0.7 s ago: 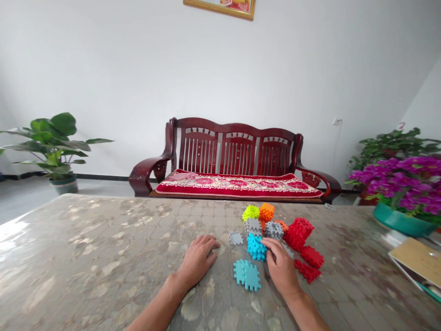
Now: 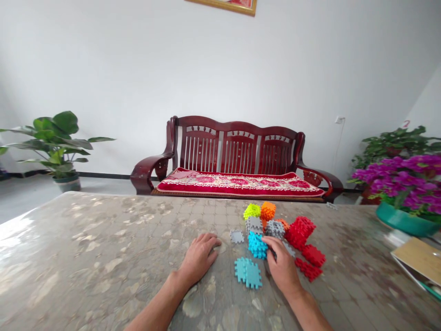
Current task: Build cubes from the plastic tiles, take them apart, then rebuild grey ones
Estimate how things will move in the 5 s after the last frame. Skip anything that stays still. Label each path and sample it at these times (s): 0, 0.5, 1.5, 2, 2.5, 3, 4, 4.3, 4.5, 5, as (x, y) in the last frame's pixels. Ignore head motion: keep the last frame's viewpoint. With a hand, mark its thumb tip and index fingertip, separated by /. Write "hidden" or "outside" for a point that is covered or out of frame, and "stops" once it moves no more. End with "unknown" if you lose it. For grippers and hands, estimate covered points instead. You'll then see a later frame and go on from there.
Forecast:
blue tile cube: (257, 245) (257, 245) (256, 244) (247, 247) (238, 255) (242, 255) hidden hidden hidden hidden
stack of teal square tiles: (248, 272) (248, 272) (248, 272) (248, 272) (248, 272) (248, 272) (228, 255) (219, 249) (220, 249) (189, 248)
left hand: (214, 252)/(221, 247) (214, 253)/(221, 247) (215, 249)/(218, 236) (245, 278)/(245, 241) (226, 259)/(233, 243) (212, 235)/(210, 225) (224, 261)/(229, 251) (210, 247)/(219, 232) (220, 252)/(226, 237) (218, 243)/(219, 243)
right hand: (272, 251)/(261, 240) (271, 252)/(260, 239) (267, 253)/(260, 237) (256, 259)/(250, 237) (253, 260)/(244, 246) (255, 251)/(249, 240) (254, 254)/(246, 251) (259, 251)/(251, 242) (258, 250)/(254, 234) (243, 262)/(242, 248)

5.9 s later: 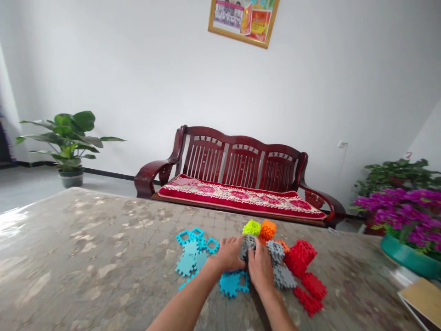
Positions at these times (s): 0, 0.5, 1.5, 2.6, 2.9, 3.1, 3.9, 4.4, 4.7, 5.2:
grey tile cube: (249, 246) (235, 243) (202, 242) (214, 253) (214, 253) (214, 253) hidden hidden hidden hidden
stack of grey square tiles: (285, 276) (285, 276) (285, 276) (285, 276) (285, 276) (277, 274) (266, 277) (245, 260) (221, 248) (233, 255)
left hand: (243, 267)/(245, 237) (228, 254)/(233, 235) (196, 245)/(202, 238) (196, 252)/(195, 236) (197, 253)/(196, 237) (199, 254)/(199, 239) (201, 255)/(205, 241) (202, 254)/(205, 239) (202, 251)/(203, 235) (208, 263)/(213, 257)
right hand: (251, 250)/(252, 239) (244, 257)/(241, 240) (238, 264)/(234, 246) (251, 257)/(251, 240) (276, 268)/(284, 258) (275, 276)/(286, 264) (272, 285)/(270, 275) (243, 269)/(246, 255) (219, 252)/(218, 244) (245, 247)/(243, 238)

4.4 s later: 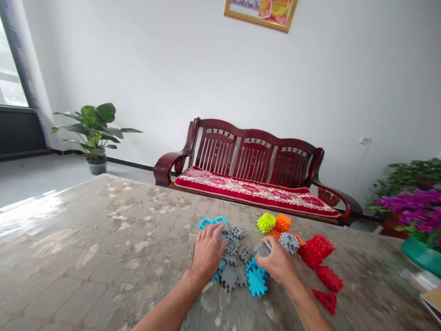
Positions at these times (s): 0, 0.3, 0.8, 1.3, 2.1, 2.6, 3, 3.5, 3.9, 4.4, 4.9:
grey openwork tile cube: (289, 243) (289, 243) (289, 243) (287, 241) (282, 242) (278, 244) (231, 238) (241, 243) (241, 243) hidden hidden
stack of grey square tiles: (263, 248) (240, 236) (251, 243) (251, 243) (251, 243) (251, 243) hidden hidden hidden hidden hidden
red triangular tiles: (326, 301) (326, 301) (326, 301) (326, 301) (326, 301) (326, 301) (326, 301) (326, 301) (326, 301) (318, 294) (285, 268)
left hand: (222, 240)/(224, 227) (222, 237)/(222, 222) (227, 248)/(232, 243) (220, 243)/(225, 240) (212, 235)/(219, 233) (209, 232)/(215, 229) (214, 229)/(217, 224) (202, 234)/(211, 222) (198, 233)/(211, 222) (215, 235)/(220, 233) (236, 264)/(241, 246)
right hand: (260, 256)/(262, 244) (238, 239)/(236, 232) (262, 237)/(260, 229) (283, 246)/(290, 230) (281, 247)/(285, 234) (276, 248)/(276, 234) (241, 240)/(235, 219) (252, 231)/(249, 223) (258, 236)/(253, 229) (315, 292)/(308, 275) (284, 269)/(277, 264)

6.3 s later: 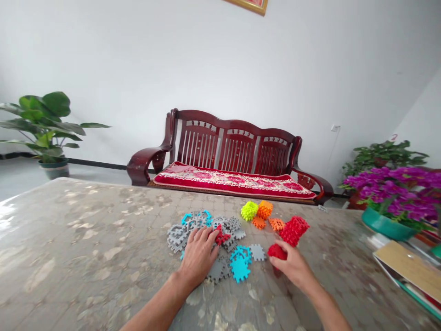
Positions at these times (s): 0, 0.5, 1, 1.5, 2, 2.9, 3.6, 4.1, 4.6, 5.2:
stack of red square tiles: (277, 252) (230, 222) (230, 234) (230, 234) (230, 234) hidden hidden hidden hidden hidden
red tile cube: (294, 231) (294, 231) (294, 231) (294, 231) (293, 229) (241, 233) (224, 238) (220, 239) (226, 240) (228, 243)
left hand: (215, 245)/(220, 232) (207, 231)/(206, 216) (213, 245)/(218, 231) (212, 243)/(216, 230) (212, 242)/(216, 230) (231, 261)/(225, 224) (207, 232)/(213, 224) (185, 225)/(195, 211) (210, 234)/(212, 223) (231, 278)/(233, 244)
right hand: (273, 257)/(273, 243) (225, 227)/(229, 211) (244, 237)/(248, 223) (290, 241)/(313, 239) (285, 237)/(294, 231) (249, 248)/(249, 227) (241, 236)/(242, 222) (242, 228)/(243, 213) (246, 231)/(245, 220) (246, 238)/(245, 230)

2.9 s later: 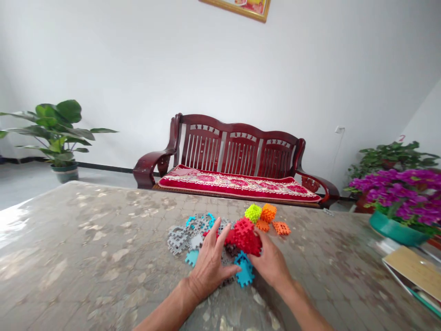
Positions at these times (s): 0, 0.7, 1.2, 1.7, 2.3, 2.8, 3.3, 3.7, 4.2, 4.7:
red tile cube: (245, 236) (228, 241) (224, 242) (229, 244) (233, 245) (237, 240) (242, 239) stops
left hand: (236, 264)/(229, 227) (211, 235)/(217, 227) (190, 228)/(199, 214) (214, 237)/(216, 226) (235, 282)/(237, 247) (211, 233)/(214, 226) (208, 241)/(216, 232) (206, 237)/(210, 230) stops
right hand: (253, 252)/(253, 230) (245, 239)/(246, 225) (246, 232)/(247, 216) (250, 234)/(249, 224) (250, 242)/(249, 233) (252, 238)/(253, 224) (250, 242)/(246, 244) (284, 237)/(291, 229) (278, 232)/(292, 226) (279, 231)/(283, 226)

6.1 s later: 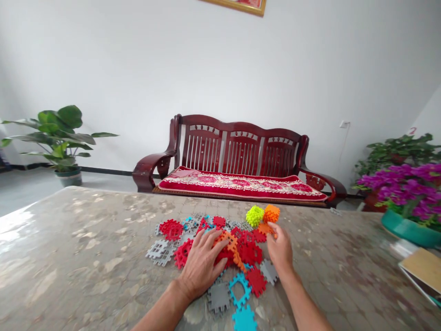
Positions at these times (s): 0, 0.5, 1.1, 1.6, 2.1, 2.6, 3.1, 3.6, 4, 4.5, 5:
stack of orange triangular tiles: (231, 246) (233, 257) stops
orange triangular tile: (269, 229) (274, 234) (272, 236) (270, 239) (261, 235) (222, 265) stops
left hand: (222, 256)/(230, 239) (218, 250)/(222, 239) (212, 245)/(216, 237) (204, 239)/(209, 233) (203, 238)/(207, 228) (212, 244)/(217, 234) (211, 246)/(218, 239) (211, 246)/(218, 238) (210, 246)/(218, 238) (211, 244)/(218, 237) (204, 233)/(206, 230)
right hand: (269, 233)/(267, 225) (276, 237)/(277, 232) (272, 238)/(274, 234) (270, 238)/(273, 240) (264, 232)/(263, 234) (253, 237)/(247, 233) (265, 238)/(262, 233) (266, 240)/(262, 238) (264, 241)/(262, 230) stops

